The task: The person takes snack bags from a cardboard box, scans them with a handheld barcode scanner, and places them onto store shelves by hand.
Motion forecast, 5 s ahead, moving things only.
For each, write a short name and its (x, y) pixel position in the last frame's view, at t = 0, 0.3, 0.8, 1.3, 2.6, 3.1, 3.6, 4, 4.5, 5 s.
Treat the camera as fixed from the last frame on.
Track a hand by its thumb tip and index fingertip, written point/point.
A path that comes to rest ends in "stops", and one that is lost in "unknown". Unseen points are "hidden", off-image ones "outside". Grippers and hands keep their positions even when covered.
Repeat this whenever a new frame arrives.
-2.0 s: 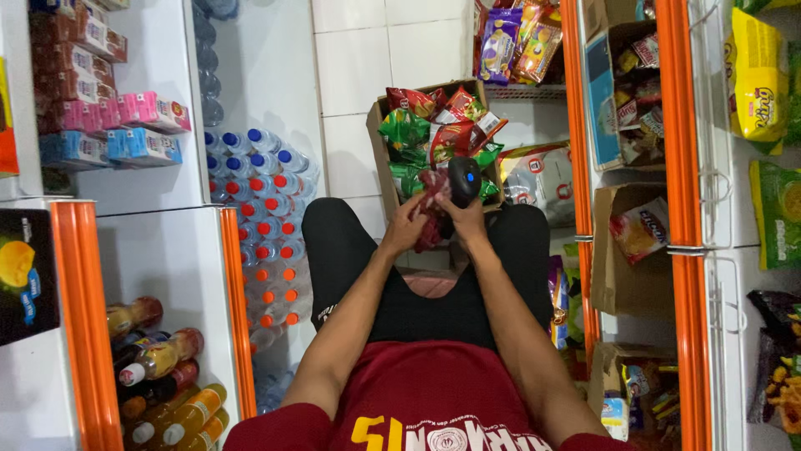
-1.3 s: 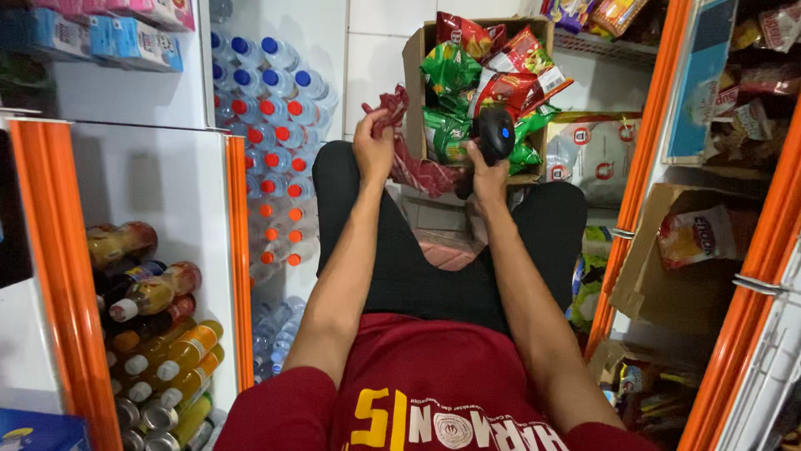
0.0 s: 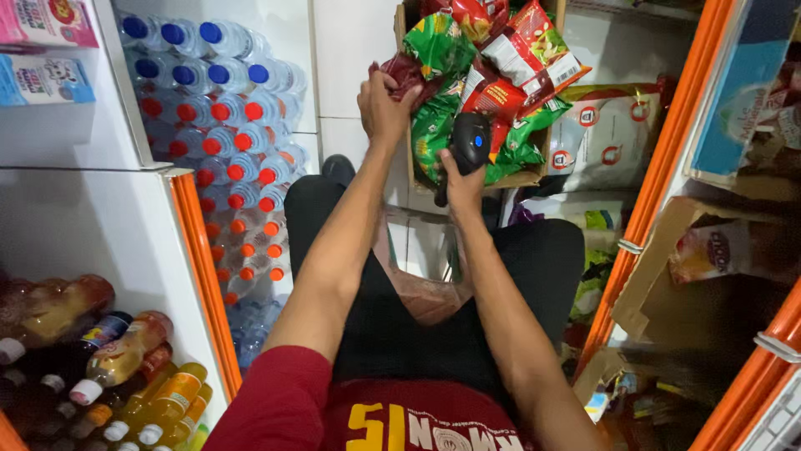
black handheld barcode scanner: (469, 142) (475, 143) (530, 169) (528, 214) (541, 246) (549, 219) (559, 218) (595, 277) (621, 372) (612, 407)
maroon cloth: (405, 75) (407, 78) (390, 111) stops
red Qtela snack bag: (492, 100) (492, 100) (484, 112) (481, 173) (454, 254) (494, 231) (510, 225) (542, 310) (561, 417) (573, 411)
left hand: (417, 92)/(393, 87) (417, 100)/(391, 74) (470, 121)/(443, 80) (473, 158)/(448, 123) (447, 233)/(445, 203) (462, 206)/(464, 185) (479, 197)/(484, 181) (499, 282)/(507, 223) (510, 336)/(520, 267) (507, 339)/(515, 277)
right hand: (444, 152)/(449, 150) (449, 154)/(460, 152) (500, 175)/(504, 172) (500, 217)/(504, 211) (493, 252)/(510, 240) (501, 232)/(522, 208) (506, 226)/(531, 215) (536, 271)/(561, 262) (550, 355)/(584, 348) (561, 389)/(578, 370)

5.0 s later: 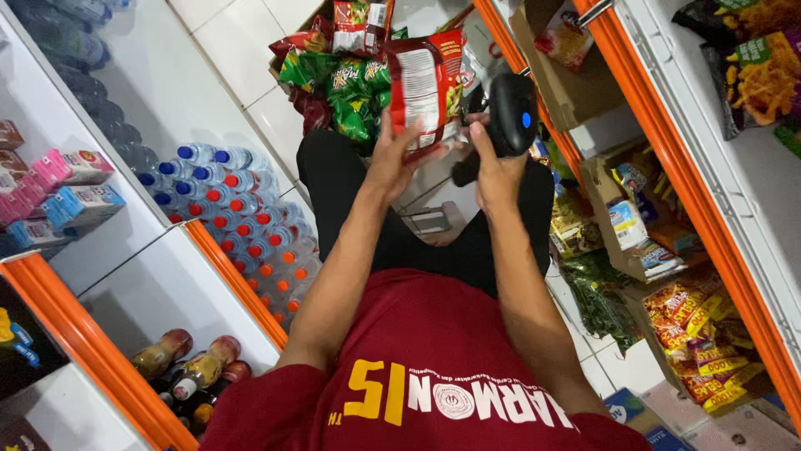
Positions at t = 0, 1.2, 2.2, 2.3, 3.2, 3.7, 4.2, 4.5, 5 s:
black handheld barcode scanner: (512, 114) (474, 149) (629, 198) (669, 222) outside outside outside outside outside
red Qtela snack bag: (425, 90) (406, 66) (609, 153) (653, 174) outside outside outside outside outside
left hand: (417, 123)/(410, 103) (420, 128)/(389, 72) (564, 209)/(563, 140) (580, 221)/(601, 154) outside outside outside outside outside
right hand: (473, 128)/(482, 117) (448, 172)/(459, 172) (585, 197)/(610, 179) (619, 222)/(648, 201) outside outside outside outside outside

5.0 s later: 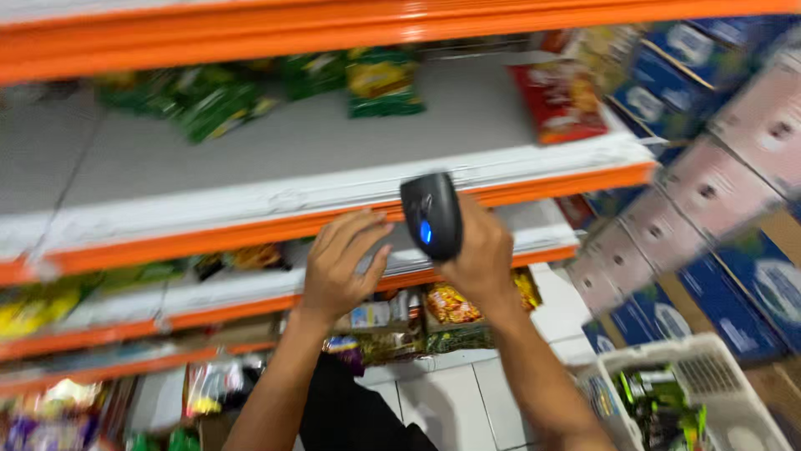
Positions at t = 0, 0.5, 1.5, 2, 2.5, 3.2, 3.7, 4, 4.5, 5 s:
black handheld barcode scanner: (432, 215) (193, 411) (210, 443) (144, 449) (180, 445) (200, 395) (221, 388) (228, 382) (193, 444) (199, 440)
left hand: (388, 247)/(388, 226) (153, 448)/(146, 442) outside outside outside outside outside outside outside outside
right hand: (429, 231)/(441, 204) (196, 438)/(194, 415) outside outside outside (192, 424)/(194, 402) (215, 419)/(220, 395) (210, 420)/(216, 384) outside outside

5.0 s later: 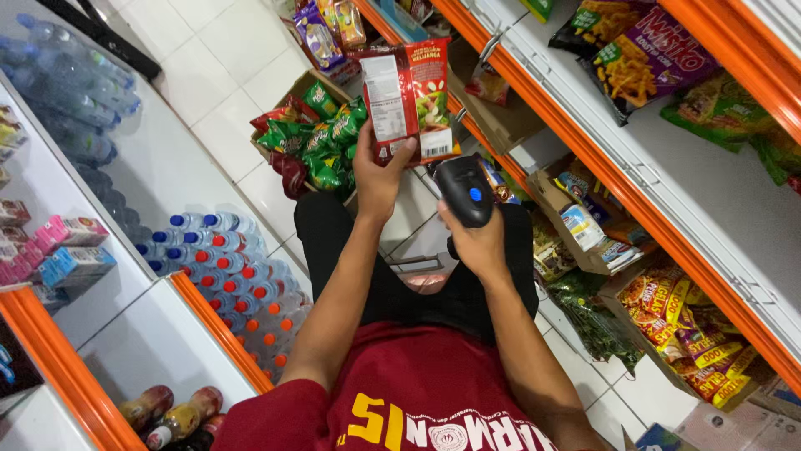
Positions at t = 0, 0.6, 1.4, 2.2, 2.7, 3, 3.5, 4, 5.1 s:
black handheld barcode scanner: (464, 190) (515, 194) (782, 316) outside outside outside outside (630, 228) (404, 195)
red Qtela snack bag: (408, 103) (477, 147) (778, 237) outside outside outside outside hidden hidden
left hand: (411, 140)/(387, 112) (469, 192)/(455, 140) (699, 270)/(714, 228) outside outside outside outside (568, 210)/(582, 194) (368, 199)/(360, 196)
right hand: (438, 208)/(447, 203) (487, 200)/(516, 183) (712, 306)/(762, 288) outside outside outside outside (593, 230)/(628, 211) (390, 207)/(397, 205)

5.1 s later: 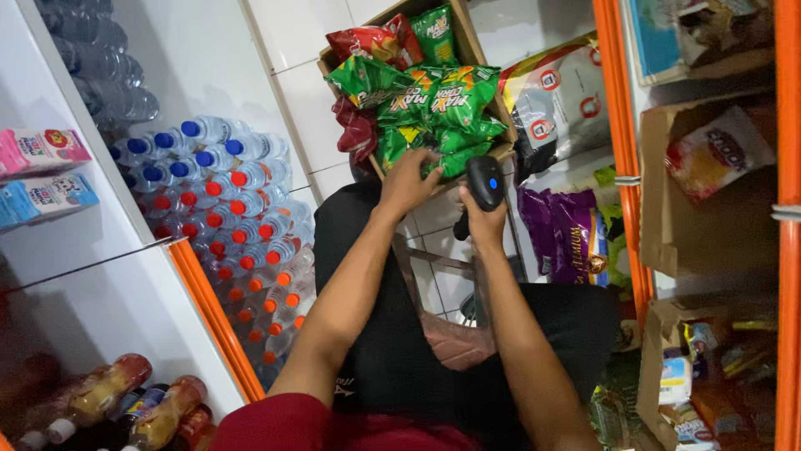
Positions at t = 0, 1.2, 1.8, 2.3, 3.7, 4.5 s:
black handheld barcode scanner: (484, 183) (447, 24) (547, 216) (590, 288) (634, 363) (671, 381)
red Qtela snack bag: (374, 45) (396, 19) (464, 203) (527, 309) (585, 373) (620, 427)
left hand: (440, 170)/(432, 159) (428, 139)/(420, 129) (461, 207)/(460, 180) (514, 291)/(515, 250) (526, 310)/(543, 272) (529, 398)/(574, 336)
right hand: (460, 191)/(468, 188) (436, 53)/(453, 5) (508, 229)/(533, 216) (541, 299)/(569, 269) (578, 370)/(619, 333) (605, 380)/(653, 340)

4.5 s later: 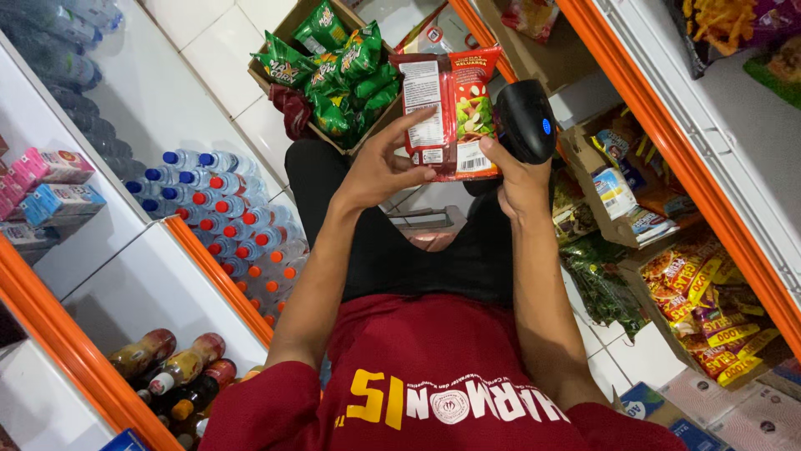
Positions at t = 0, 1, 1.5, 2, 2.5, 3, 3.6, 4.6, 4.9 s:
black handheld barcode scanner: (526, 121) (504, 142) (462, 166) (550, 130) (583, 157) (683, 224) outside outside outside
red Qtela snack bag: (448, 115) (404, 63) (398, 53) (439, 83) (537, 109) (631, 161) outside outside outside
left hand: (432, 176)/(431, 109) (421, 112)/(386, 61) (413, 105)/(382, 58) (435, 144)/(414, 93) (523, 176)/(509, 100) (583, 202)/(599, 156) outside outside outside
right hand: (482, 144)/(505, 105) (471, 160)/(478, 151) (436, 187)/(448, 170) (505, 142)/(526, 117) (539, 154)/(568, 138) (631, 236)/(668, 199) outside outside outside

